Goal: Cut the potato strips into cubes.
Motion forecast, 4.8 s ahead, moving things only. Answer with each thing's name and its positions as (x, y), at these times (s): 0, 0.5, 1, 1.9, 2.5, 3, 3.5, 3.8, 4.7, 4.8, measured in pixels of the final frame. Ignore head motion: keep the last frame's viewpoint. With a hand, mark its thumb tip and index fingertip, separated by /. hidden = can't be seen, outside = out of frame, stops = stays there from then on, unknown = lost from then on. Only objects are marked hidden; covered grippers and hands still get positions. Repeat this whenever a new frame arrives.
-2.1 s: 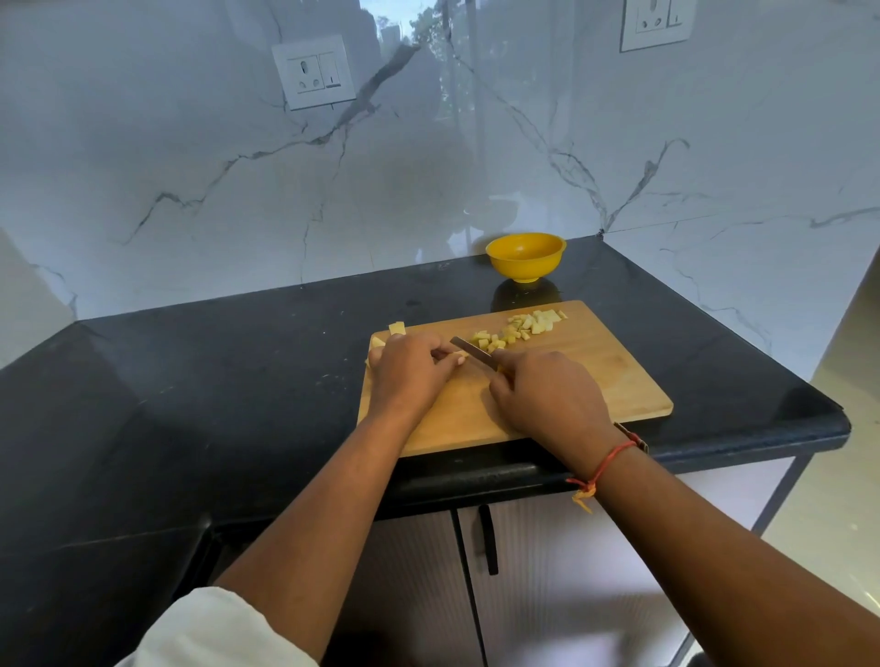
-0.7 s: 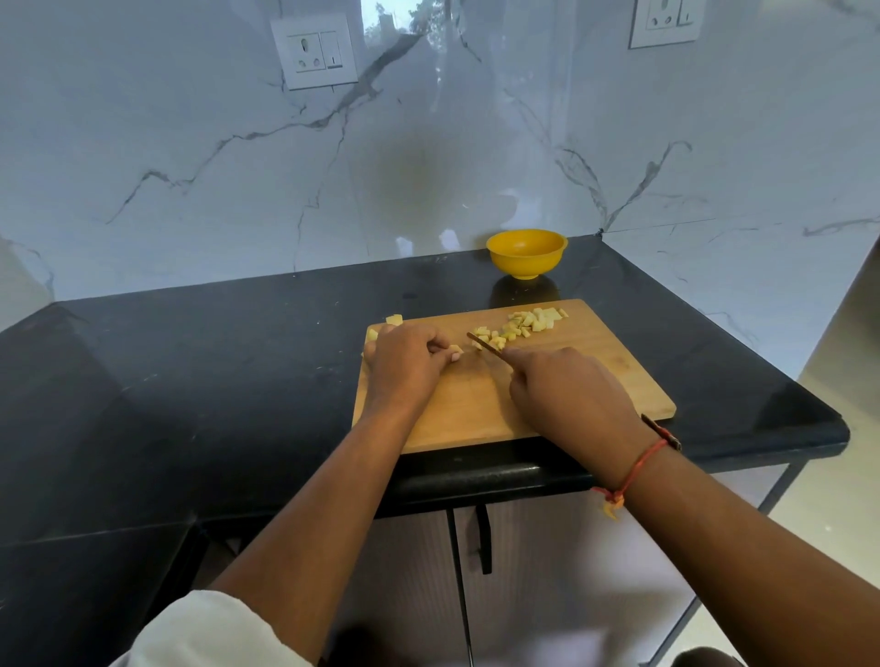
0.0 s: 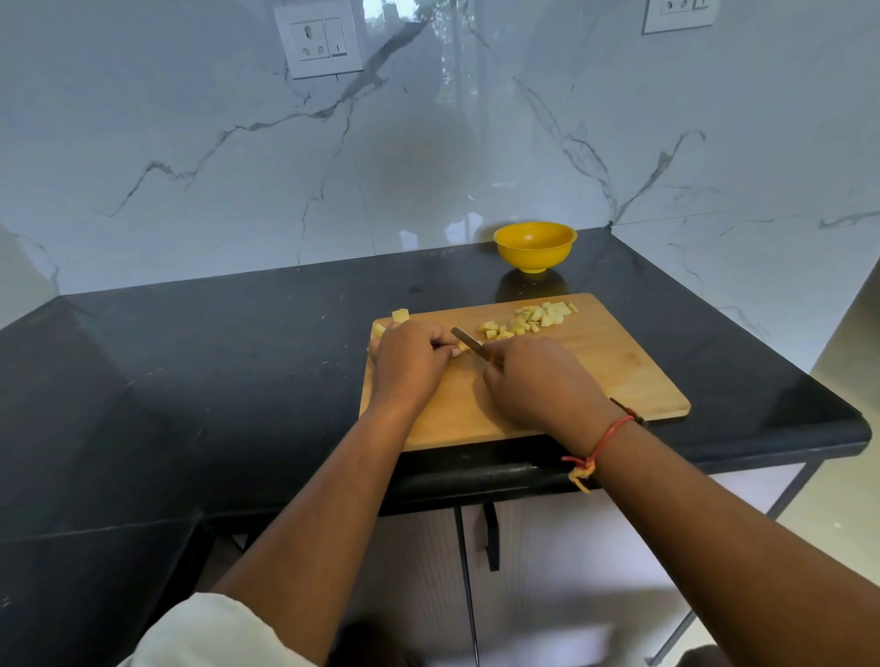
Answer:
small knife with yellow handle: (477, 347) (482, 357) (493, 349) (482, 361) (505, 341) (507, 341) (499, 343) stops
thick potato strip: (400, 316) (400, 316) (400, 316) (400, 316) (400, 316) (400, 316) (409, 331) (405, 321) (432, 318) (434, 319)
left hand: (456, 338)/(460, 337) (458, 338)/(463, 340) (454, 336)/(455, 328) (458, 341)/(449, 330) (452, 341)/(448, 324) (464, 334)/(473, 324) (399, 318)/(412, 313) (423, 358)/(418, 341) (424, 318)/(425, 327) (421, 314)/(427, 329)
right hand: (482, 354)/(475, 342) (490, 368)/(487, 364) (507, 353)/(489, 329) (502, 376)/(482, 365) (514, 347)/(502, 325) (514, 349)/(508, 327) (508, 353)/(501, 332) stops

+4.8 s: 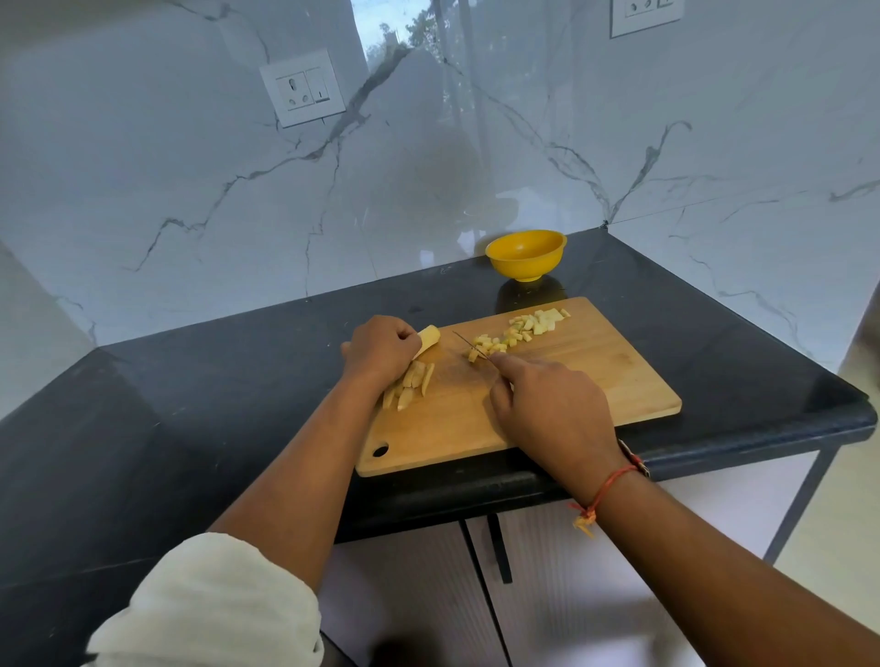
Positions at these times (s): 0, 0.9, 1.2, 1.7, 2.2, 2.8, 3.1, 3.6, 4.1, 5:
small knife with yellow handle: (481, 353) (494, 346) (487, 360) (493, 358) (483, 368) (475, 367) (477, 372) (483, 379) (488, 375) (480, 367)
pale potato strip: hidden (455, 354) (463, 374) stops
left hand: (415, 335)/(422, 349) (445, 346)/(453, 341) (460, 380)/(463, 375) (463, 366)/(464, 362) (455, 363)/(460, 359) stops
right hand: (494, 366)/(487, 344) (503, 359)/(499, 340) (496, 364)/(492, 343) (499, 363)/(496, 352) (487, 372)/(479, 355) (484, 373)/(480, 370) (491, 381)/(478, 372) (508, 391)/(486, 382) (520, 381)/(489, 358) (488, 371)/(481, 355)

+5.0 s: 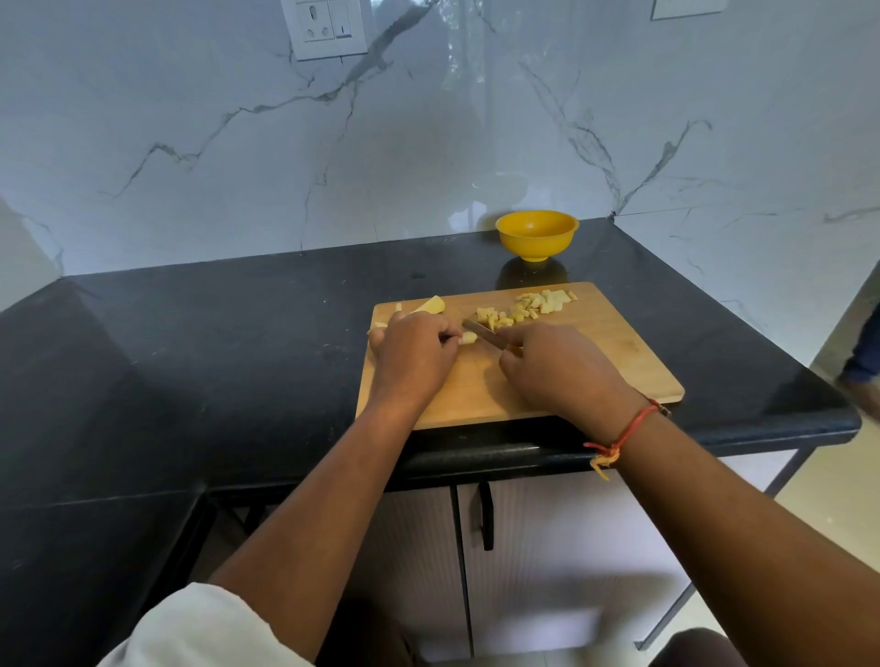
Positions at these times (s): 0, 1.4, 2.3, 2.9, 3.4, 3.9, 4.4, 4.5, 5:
small knife with yellow handle: (491, 337) (488, 336) (482, 350) (495, 339) (519, 343) (506, 333) (473, 341) (473, 342) (485, 338)
left hand: (458, 328)/(465, 327) (452, 329)/(453, 319) (452, 330)/(452, 323) (448, 325)/(444, 322) stops
right hand: (500, 341)/(491, 326) (507, 339)/(485, 321) (523, 371)/(486, 326) (513, 344)/(497, 331) (532, 341)/(523, 364) (522, 334)/(507, 338) (485, 350)/(466, 330) (485, 355)/(467, 333) (512, 354)/(484, 312)

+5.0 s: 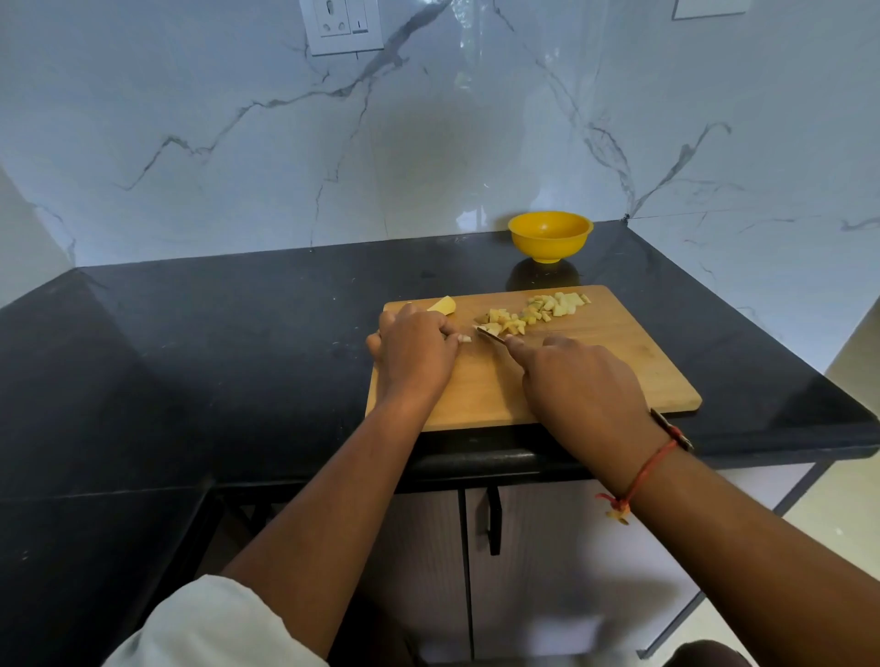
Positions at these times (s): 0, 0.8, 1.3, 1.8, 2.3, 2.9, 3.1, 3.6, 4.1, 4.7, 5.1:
small knife with yellow handle: (498, 340) (476, 343) (500, 317) (516, 315) (516, 314) (514, 315) (509, 316) (506, 316) (503, 327) (495, 344) (502, 347)
thin potato strip: hidden hidden hidden hidden hidden hidden (438, 334) (455, 332) (481, 337) stops
left hand: (459, 328)/(456, 329) (453, 326)/(453, 333) (454, 328)/(455, 328) (481, 319)/(486, 324) (454, 331)/(463, 332) (478, 316)/(487, 321) (441, 305)/(446, 308) (452, 327)/(451, 318) (472, 329)/(479, 324) (470, 330)/(471, 334) (469, 325)/(466, 336)
right hand: (525, 357)/(497, 314) (491, 364)/(476, 328) (523, 328)/(505, 306) (531, 327)/(523, 306) (530, 325)/(522, 306) (529, 325)/(521, 304) (526, 328)/(516, 305) (524, 328)/(512, 305) (520, 339)/(506, 314) (510, 347)/(492, 336) (527, 358)/(502, 339)

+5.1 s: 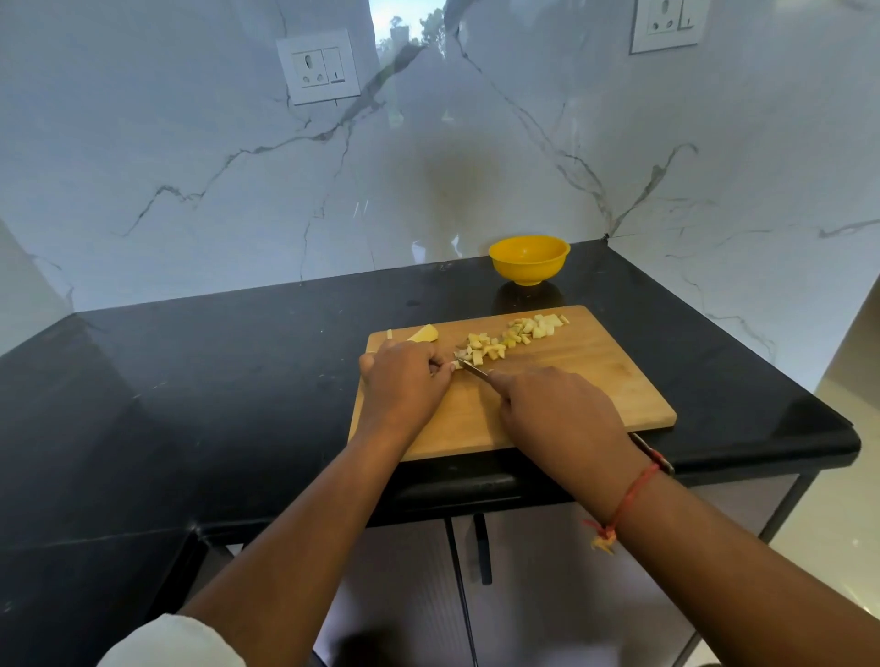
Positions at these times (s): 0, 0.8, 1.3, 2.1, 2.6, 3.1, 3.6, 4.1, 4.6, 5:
small knife with yellow handle: (478, 373) (479, 365) (467, 365) (466, 363) (469, 371) (462, 359) (458, 369) (473, 354) (496, 336) (495, 335)
left hand: (448, 352)/(446, 362) (452, 355)/(452, 356) (450, 355)/(452, 361) (444, 357)/(443, 345) (443, 360)/(439, 345) (446, 359)/(439, 343) (444, 361)/(436, 339) (451, 355)/(443, 342) (474, 361)/(469, 361) (481, 347)/(480, 356)
right hand: (503, 382)/(479, 364) (498, 367)/(478, 349) (485, 371)/(461, 350) (481, 369)/(465, 339) (495, 388)/(471, 350) (487, 373)/(466, 336) (479, 383)/(458, 353) (490, 363)/(474, 335) (508, 349)/(505, 324) (509, 348)/(500, 324)

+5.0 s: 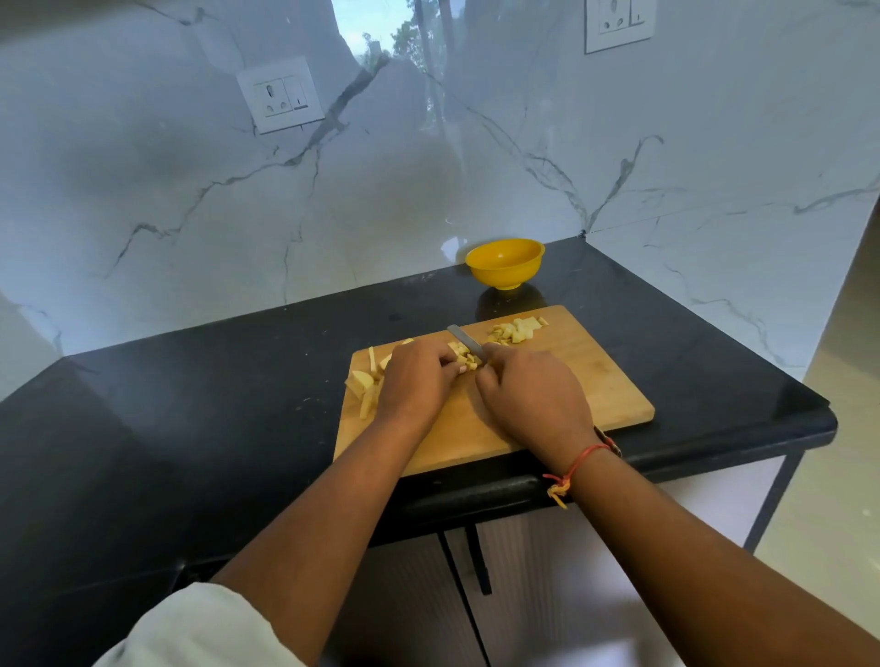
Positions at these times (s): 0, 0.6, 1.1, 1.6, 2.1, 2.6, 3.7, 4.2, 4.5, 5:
small knife with yellow handle: (472, 345) (464, 350) (464, 348) (464, 347) (468, 345) (472, 357) (458, 378) (461, 378) (456, 374) (467, 386)
thick potato strip: (400, 349) (400, 349) (407, 350) (412, 340) (435, 356) (442, 371) (434, 380) stops
left hand: (460, 357)/(461, 366) (403, 382)/(392, 368) (413, 352)/(401, 346) (409, 343)/(408, 344) (435, 356)/(436, 346) (438, 369)/(435, 359) stops
right hand: (485, 357)/(476, 333) (480, 362)/(469, 339) (481, 361)/(470, 343) (480, 360)/(470, 340) (481, 356)/(474, 334) (486, 368)/(472, 343) (476, 382)/(459, 360) (474, 383)/(459, 366) (475, 384)/(464, 379) (503, 406)/(470, 371)

